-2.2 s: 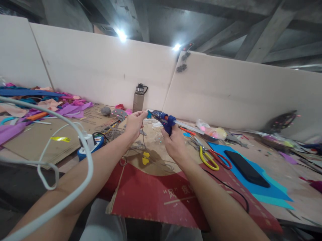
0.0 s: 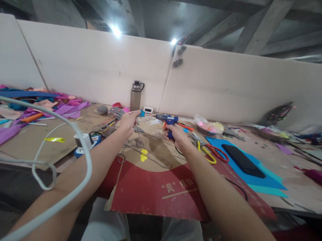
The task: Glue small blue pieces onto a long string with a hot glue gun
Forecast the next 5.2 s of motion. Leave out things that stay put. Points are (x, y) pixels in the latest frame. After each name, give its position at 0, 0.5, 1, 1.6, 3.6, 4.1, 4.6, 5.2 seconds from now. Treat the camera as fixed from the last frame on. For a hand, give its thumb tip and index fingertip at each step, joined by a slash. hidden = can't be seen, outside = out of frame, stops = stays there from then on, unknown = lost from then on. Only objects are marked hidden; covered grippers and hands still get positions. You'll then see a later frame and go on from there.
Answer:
blue hot glue gun: (168, 122) (164, 131) stops
small blue flower piece: (142, 114) (151, 115) (157, 119) (159, 122) (175, 116) (199, 108) (166, 121) (160, 124)
long grey string: (139, 137) (145, 139) hidden hidden hidden hidden (161, 143) (161, 144)
left hand: (140, 111)/(139, 114) (150, 113)/(150, 114) (157, 116)/(157, 118) (160, 118)/(160, 121) (171, 134)/(171, 135) (171, 154)/(171, 155) (156, 117)/(158, 120) (160, 122)/(160, 123)
right hand: (166, 127)/(167, 126) (168, 126)/(172, 126) (161, 122)/(165, 119) (164, 121)/(164, 122) (179, 114)/(183, 120) (202, 109)/(206, 116) (171, 119)/(169, 120) (164, 122)/(163, 125)

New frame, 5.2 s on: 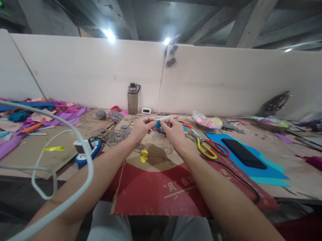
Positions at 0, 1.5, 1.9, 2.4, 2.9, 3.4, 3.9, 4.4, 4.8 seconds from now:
long grey string: (160, 144) (162, 146) stops

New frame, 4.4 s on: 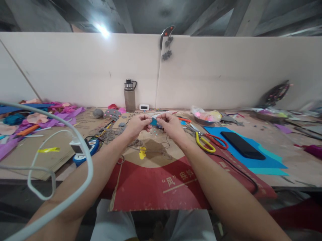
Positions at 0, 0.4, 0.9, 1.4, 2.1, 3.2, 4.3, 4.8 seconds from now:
blue hot glue gun: (159, 127) (159, 127) (165, 128) (170, 111) (160, 109) (158, 110) stops
small blue flower piece: (154, 123) (152, 121) (146, 117) (144, 117) (140, 116) stops
long grey string: (162, 143) (162, 143) (153, 134) stops
left hand: (153, 120)/(152, 121) (152, 118)/(150, 119) (145, 114)/(143, 115) (144, 115)/(141, 117) (140, 114)/(135, 116) stops
right hand: (158, 119)/(157, 120) (159, 116)/(158, 120) (167, 132)/(170, 133) (170, 121)/(169, 118) (161, 119)/(161, 109) (159, 119)/(159, 109) stops

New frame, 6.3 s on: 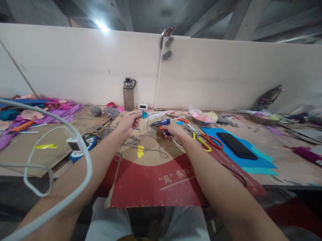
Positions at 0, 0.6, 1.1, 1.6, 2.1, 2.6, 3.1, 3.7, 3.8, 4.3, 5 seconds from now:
small blue flower piece: (144, 115) (151, 117) (152, 116) (157, 116) (156, 122) (151, 115) (153, 116) (149, 114) (149, 114) (151, 114) (152, 116)
long grey string: (150, 133) (154, 134) (155, 134) (155, 135) (158, 140) (160, 141) stops
left hand: (144, 114)/(141, 114) (150, 117)/(147, 117) (152, 117)/(148, 117) (155, 121)/(154, 119) (156, 124)/(153, 124) (151, 117)/(146, 118) (154, 119)/(153, 114) (151, 116)/(146, 117) (151, 115)/(146, 117) (153, 117)/(146, 117) (157, 119)/(156, 117)
right hand: (160, 123)/(165, 125) (156, 119)/(158, 115) (157, 116)/(157, 120) (160, 114)/(159, 116) (157, 121)/(156, 117) (156, 117)/(157, 121) (158, 115)/(158, 122) (159, 118)/(158, 116) (159, 117)/(159, 118) (159, 114)/(157, 120) (159, 114)/(157, 121)

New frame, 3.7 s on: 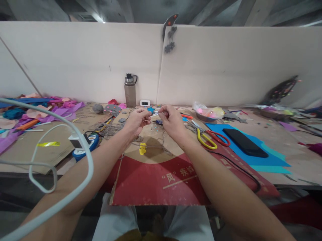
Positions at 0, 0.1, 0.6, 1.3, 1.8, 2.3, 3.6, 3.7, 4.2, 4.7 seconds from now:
small blue flower piece: (151, 110) (151, 110) (153, 111) (154, 112) (155, 113) (152, 112) (155, 121) (155, 119) stops
left hand: (153, 113)/(148, 113) (153, 112)/(147, 113) (155, 113)/(148, 114) (159, 116)/(158, 113) (160, 115)/(158, 117) (154, 115)/(155, 116) (156, 118)/(154, 120) (156, 117)/(153, 118) (154, 115)/(152, 116) (155, 114)/(154, 115)
right hand: (161, 114)/(160, 112) (161, 113)/(161, 114) (161, 110)/(159, 117) (161, 110)/(159, 117) (159, 111)/(159, 119) (158, 112)/(157, 117) (158, 116)/(159, 116) (159, 115)/(160, 115) (157, 116)/(157, 119) (157, 114)/(161, 118)

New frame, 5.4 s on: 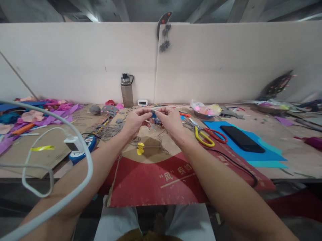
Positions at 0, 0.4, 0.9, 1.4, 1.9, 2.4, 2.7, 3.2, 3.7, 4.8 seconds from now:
blue hot glue gun: (157, 122) (157, 122) (157, 122) (157, 122) (160, 122) (162, 122) (168, 103) (160, 97) (156, 101) (155, 102)
small blue flower piece: (153, 115) (152, 116) (150, 115) (147, 113) (143, 108) (145, 110) (144, 107) (138, 104) stops
long grey string: (160, 138) (159, 138) (158, 138) (157, 136) (146, 127) (146, 134) (147, 132) stops
left hand: (154, 114)/(153, 113) (153, 113)/(151, 114) (151, 114)/(149, 114) (147, 110)/(145, 111) (141, 106)/(140, 107) (143, 107)/(142, 109) (142, 106)/(141, 107) (136, 103)/(136, 103) stops
right hand: (155, 112)/(156, 114) (154, 114)/(155, 116) (152, 114)/(152, 113) (153, 113)/(152, 116) (151, 124)/(151, 130) (165, 126)/(166, 127) (169, 112)/(169, 111) (163, 111)/(162, 100) (160, 112)/(158, 99) (159, 112)/(157, 104)

